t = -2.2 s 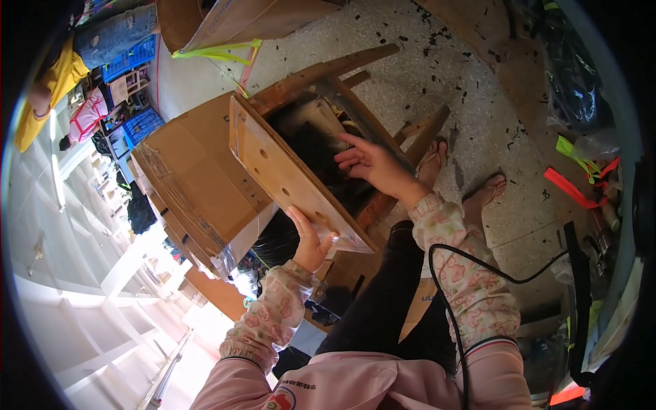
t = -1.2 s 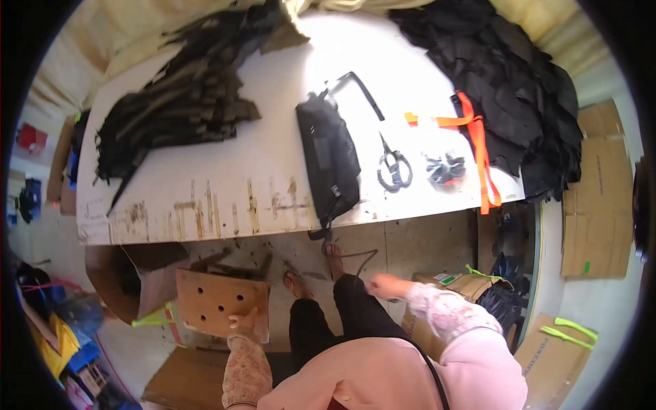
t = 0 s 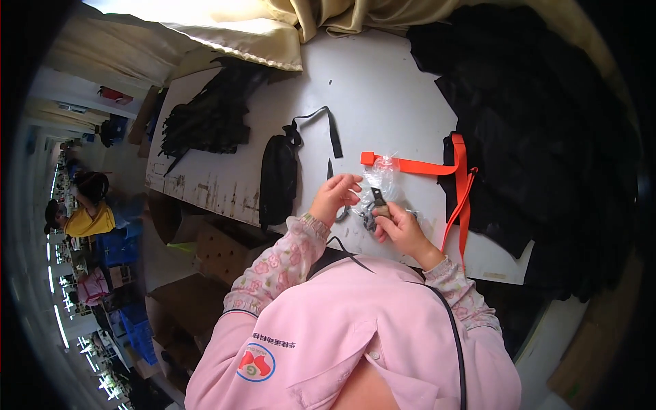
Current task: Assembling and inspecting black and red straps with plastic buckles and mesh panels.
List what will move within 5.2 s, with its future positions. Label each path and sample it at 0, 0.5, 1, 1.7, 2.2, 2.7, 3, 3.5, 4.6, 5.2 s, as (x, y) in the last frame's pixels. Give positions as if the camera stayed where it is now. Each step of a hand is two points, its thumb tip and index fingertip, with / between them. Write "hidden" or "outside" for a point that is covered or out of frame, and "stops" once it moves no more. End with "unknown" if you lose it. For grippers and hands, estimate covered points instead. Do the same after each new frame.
small knife with taped handle: (380, 207) (446, 190) (461, 173) (419, 191) (461, 192) (503, 179) (586, 192) (573, 196) (550, 201) (546, 202)
orange-red strap with buckles: (458, 172) (454, 167) (446, 156) (443, 166) (432, 176) (428, 191) (445, 111) (397, 146) (427, 150) (408, 139)
left hand: (354, 180)/(360, 185) (371, 153)/(367, 156) (368, 151)/(366, 150) (399, 196)/(407, 177) (365, 168)/(373, 158) (284, 116)/(285, 106) (198, 101)/(197, 95) (185, 130)/(186, 129) (331, 161)/(314, 148) (318, 134)/(315, 130)
right hand: (379, 220)/(376, 218) (437, 193)/(439, 195) (445, 170)/(446, 172) (400, 190)/(405, 175) (446, 187)/(453, 189) (494, 174)/(496, 175) (596, 175)/(594, 175) (588, 185)/(584, 177) (562, 185)/(559, 183) (561, 186)/(556, 187)

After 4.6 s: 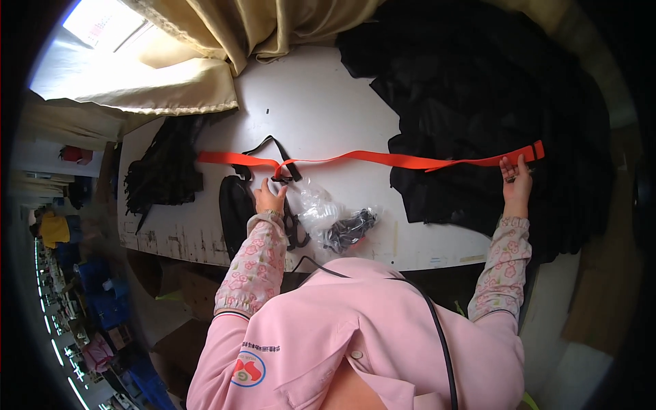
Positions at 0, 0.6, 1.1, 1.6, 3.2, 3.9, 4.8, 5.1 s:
small knife with taped handle: (512, 174) (508, 177) (495, 180) (482, 187) (456, 183) (462, 191) (460, 188) (452, 183)
orange-red strap with buckles: (374, 158) (352, 152) (305, 158) (302, 172) (305, 173) (271, 179) (311, 188) (312, 192)
left hand: (285, 189)/(267, 180) (266, 167)/(263, 163) (177, 164)/(186, 159) (174, 173)/(180, 173) (146, 183)/(149, 179) (154, 183)/(156, 181) (223, 169)/(213, 164) (349, 204)/(347, 181)
right hand: (522, 155)/(518, 155) (521, 157)/(516, 159) (506, 161)/(503, 165) (492, 168)/(489, 173) (478, 171)/(462, 162) (491, 170)/(472, 170) (482, 164)/(463, 172) (476, 152)/(454, 165)

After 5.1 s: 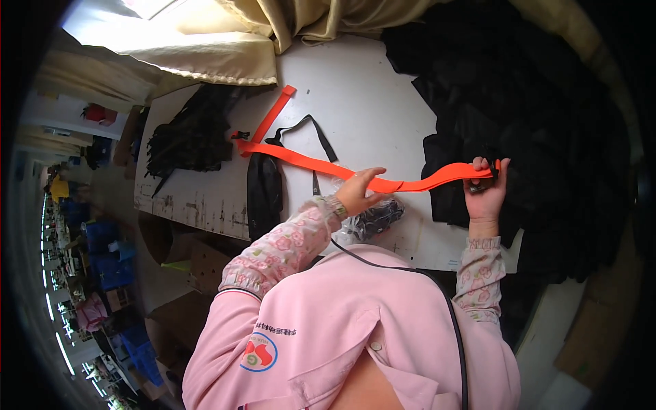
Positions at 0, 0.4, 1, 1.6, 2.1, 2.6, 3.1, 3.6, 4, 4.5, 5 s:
small knife with taped handle: (482, 186) (452, 152) (388, 192) (380, 176) (423, 145) (406, 166) (391, 173) (383, 193) (386, 195) stops
orange-red strap with buckles: (346, 174) (366, 177) (345, 199) (349, 207) (347, 205) (353, 226) (349, 232) (352, 230) stops
left hand: (379, 193)/(381, 170) (376, 175)/(377, 174) (360, 174)/(364, 177) (366, 194)/(365, 162) (362, 187)/(363, 169) (360, 172)/(364, 159) (360, 171)/(363, 175) (370, 176)/(371, 178) (372, 178)/(374, 178) (370, 184)/(368, 172) (373, 186)/(363, 168)
right hand: (508, 160)/(486, 168) (473, 128)/(440, 120) (374, 187)/(376, 187) (364, 179)/(370, 183) (406, 148)/(412, 148) (384, 169)/(386, 173) (383, 177)/(390, 164) (378, 198)/(376, 182) (378, 198)/(388, 178) (383, 203)/(392, 179) (384, 205)/(390, 186)

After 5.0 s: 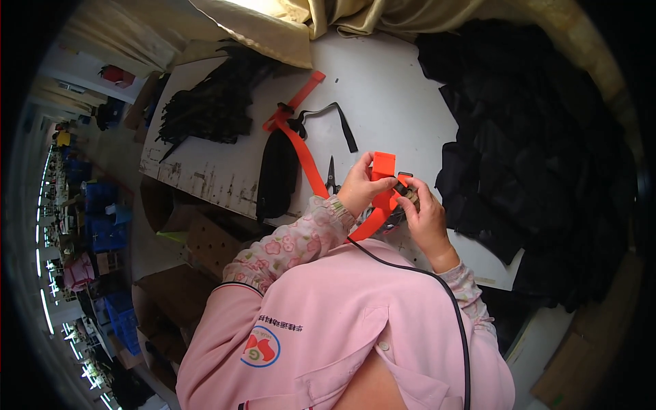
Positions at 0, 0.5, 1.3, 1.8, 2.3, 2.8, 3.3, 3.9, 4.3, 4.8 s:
small knife with taped handle: (408, 193) (414, 189) (411, 194) (417, 212) (420, 206) (418, 208) (418, 208) (415, 207) (411, 202) (403, 202)
left hand: (397, 180)/(388, 161) (386, 173)/(390, 168) (386, 182)/(386, 181) (383, 182)/(383, 183) (384, 184)/(383, 182) (384, 186)/(383, 184) (385, 187)/(385, 186) (380, 197)/(387, 188) (408, 214)/(406, 216) (399, 197)/(398, 202)
right hand: (403, 200)/(412, 183) (414, 200)/(415, 181) (406, 202)/(416, 185) (421, 191)/(413, 185) (432, 185)/(420, 177) (427, 188)/(420, 170) (427, 187)/(417, 177) (422, 189)/(423, 175) (419, 179)/(413, 173) (411, 189)/(410, 189)

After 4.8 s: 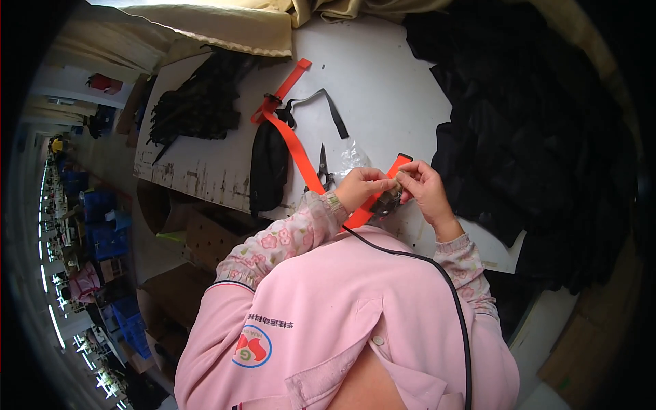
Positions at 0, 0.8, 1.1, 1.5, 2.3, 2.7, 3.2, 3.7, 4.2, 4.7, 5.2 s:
small knife with taped handle: (397, 188) (412, 180) (405, 188) (426, 174) (395, 179) (398, 181) (406, 181) (411, 181) stops
orange-red strap with buckles: (360, 216) (362, 212) (362, 211) (364, 213) (367, 210) (368, 211) (368, 212) (387, 187) (404, 181) (408, 180) (409, 179)
left hand: (392, 182)/(392, 188) (377, 169)/(383, 162) (382, 169)/(380, 170) (392, 175)/(388, 175) (389, 162)/(390, 162) (387, 167)/(396, 161) (392, 176)/(402, 169) (400, 180)/(402, 172) (402, 183)/(407, 172) (401, 187)/(409, 172) (400, 191)/(409, 175)
right hand: (404, 173)/(403, 173) (414, 198)/(404, 169) (390, 192)/(406, 177) (411, 171)/(409, 175) (396, 190)/(401, 161) (397, 191)/(407, 161) (405, 187)/(413, 160) (409, 185)/(411, 165) (412, 186)/(412, 167) stops

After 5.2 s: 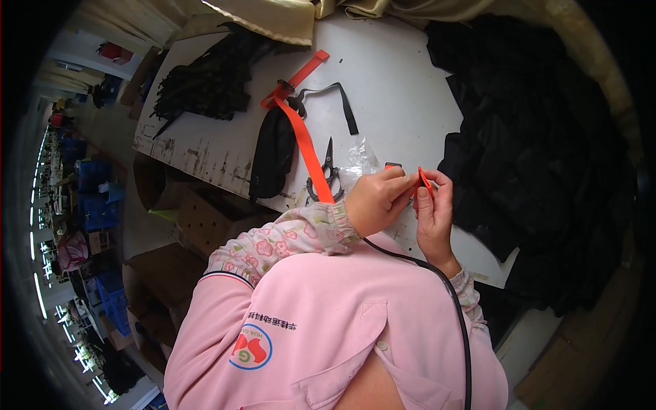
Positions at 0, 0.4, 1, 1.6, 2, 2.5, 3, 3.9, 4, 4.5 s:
small knife with taped handle: (423, 186) (423, 185) (422, 186) (420, 186) (414, 193) (410, 189) (408, 188) (416, 192) stops
orange-red strap with buckles: (420, 182) (422, 182) (421, 182) (400, 184) (369, 213) (369, 211) (371, 210) (369, 215) stops
left hand: (410, 193)/(420, 178) (408, 190)/(421, 177) (405, 191)/(418, 175) (403, 177)/(405, 174) (406, 185)/(399, 184) (398, 182)/(399, 181) (393, 180)/(397, 181) (406, 185)/(406, 189) (408, 182)/(408, 187) (405, 180)/(400, 184)
right hand: (423, 189)/(424, 174) (422, 189)/(424, 175) (422, 192)/(423, 175) (422, 190)/(416, 175) (421, 190)/(410, 178) (408, 191)/(410, 177) (406, 191)/(408, 179) (424, 189)/(410, 182) (418, 191)/(407, 182) (416, 195)/(415, 178)

